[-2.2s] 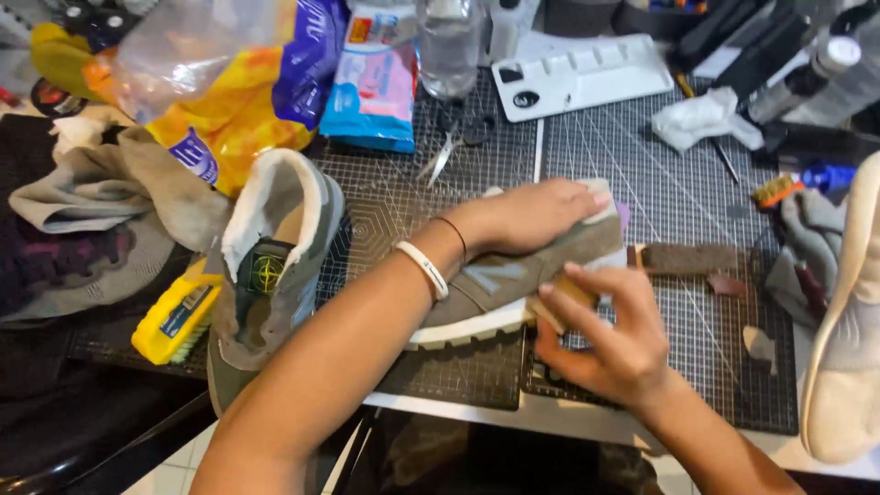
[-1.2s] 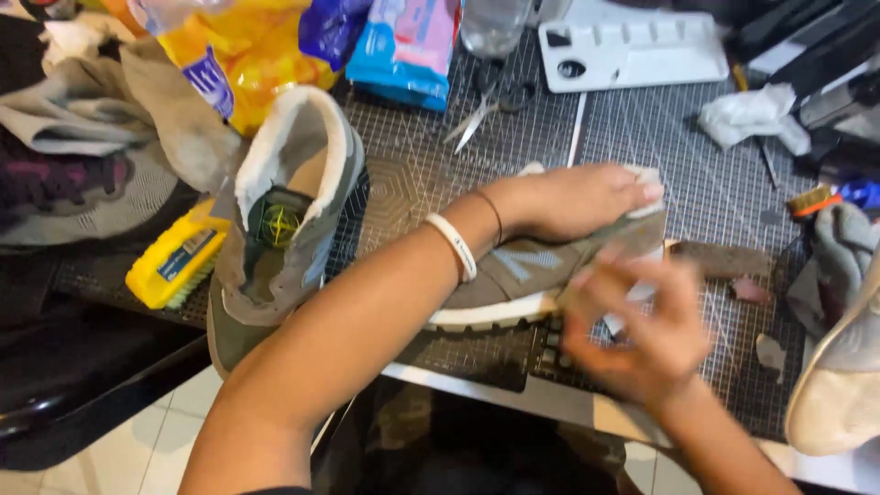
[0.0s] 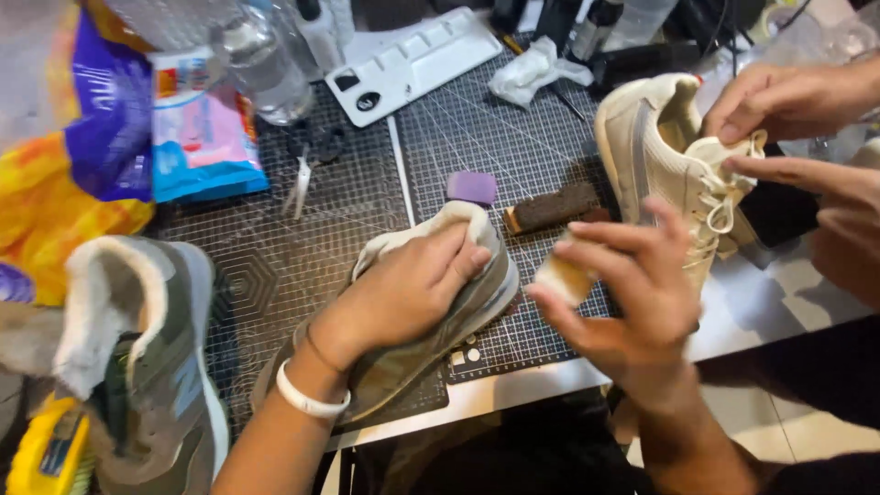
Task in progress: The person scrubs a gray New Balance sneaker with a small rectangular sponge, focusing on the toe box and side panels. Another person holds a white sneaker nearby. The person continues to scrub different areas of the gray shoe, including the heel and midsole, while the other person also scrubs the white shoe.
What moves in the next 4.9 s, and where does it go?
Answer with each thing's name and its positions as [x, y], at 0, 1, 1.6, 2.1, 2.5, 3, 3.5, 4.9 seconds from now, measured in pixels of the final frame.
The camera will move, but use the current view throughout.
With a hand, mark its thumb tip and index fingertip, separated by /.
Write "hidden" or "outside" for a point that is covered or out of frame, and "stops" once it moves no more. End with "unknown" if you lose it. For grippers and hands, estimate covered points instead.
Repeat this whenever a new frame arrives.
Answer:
gray New Balance sneaker: [399, 351] [373, 324] [376, 322] [373, 324] [373, 325] [374, 331] [370, 346] [376, 347]
small tan rectangular sponge: [564, 275] [600, 261] [591, 266] [581, 270] [542, 290] [542, 288] [531, 299] [561, 276]
left hand: [487, 253]/[465, 270] [511, 310]/[495, 296] [513, 310]/[498, 289] [514, 308]/[496, 293] [516, 309]/[499, 291] [518, 316]/[499, 299] [520, 325]/[494, 303] [511, 331]/[488, 308]
right hand: [526, 281]/[563, 249] [580, 280]/[593, 228] [562, 287]/[577, 259] [565, 298]/[568, 271] [530, 296]/[528, 273] [532, 290]/[519, 270] [542, 303]/[521, 280] [567, 282]/[548, 261]

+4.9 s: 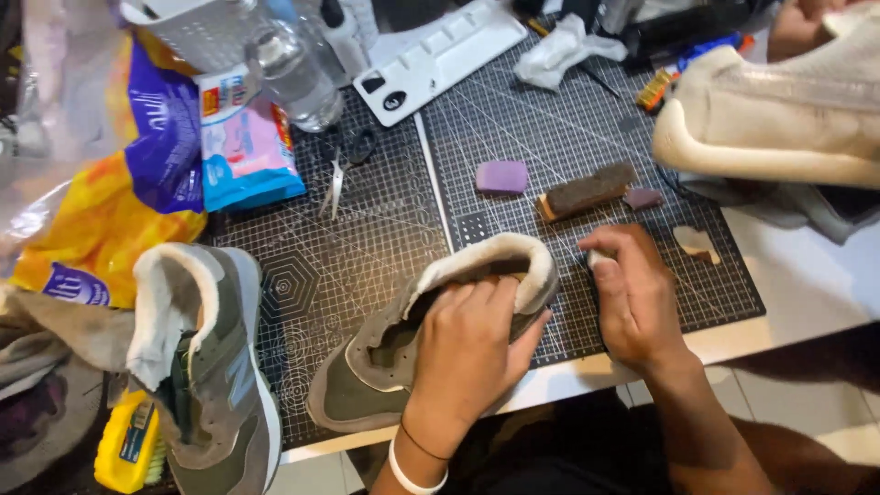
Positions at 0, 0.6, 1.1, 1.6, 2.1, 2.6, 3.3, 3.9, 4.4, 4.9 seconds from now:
gray New Balance sneaker: [410, 337] [413, 347] [378, 339] [361, 337] [367, 340] [370, 341] [371, 346] [375, 350] [379, 321] [382, 319]
small tan rectangular sponge: [597, 258] [578, 267] [451, 305] [438, 255] [423, 252] [407, 238] [390, 312] [387, 299] [439, 225] [491, 221]
left hand: [546, 318]/[520, 295] [428, 238]/[414, 272] [366, 223]/[380, 258] [350, 223]/[354, 265] [351, 226]/[357, 264] [353, 227]/[378, 244] [362, 223]/[390, 253] [366, 224]/[383, 260] [353, 225]/[390, 237] [352, 225]/[390, 239]
right hand: [603, 264]/[582, 244] [569, 273]/[565, 233] [436, 326]/[410, 292] [389, 286]/[357, 262] [376, 275]/[355, 257] [361, 267]/[347, 244] [372, 304]/[376, 293] [376, 298]/[376, 287] [452, 264]/[439, 215] [610, 280]/[596, 244]

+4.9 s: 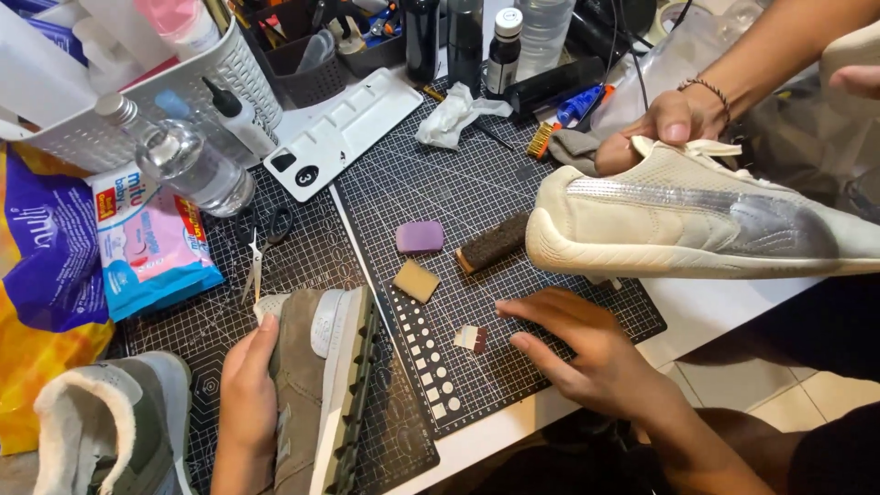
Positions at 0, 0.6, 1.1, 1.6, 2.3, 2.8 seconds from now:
gray New Balance sneaker: [314, 406] [314, 405] [314, 426] [312, 420] [324, 396] [318, 396]
white sneaker with silver stripe: [694, 217] [694, 217] [694, 217] [694, 217] [687, 222] [674, 232]
right hand: [515, 338]/[499, 305] [521, 307]/[517, 306] [531, 316]/[535, 327] [669, 311]/[624, 263] [670, 263]/[661, 236] [644, 268]/[649, 211]

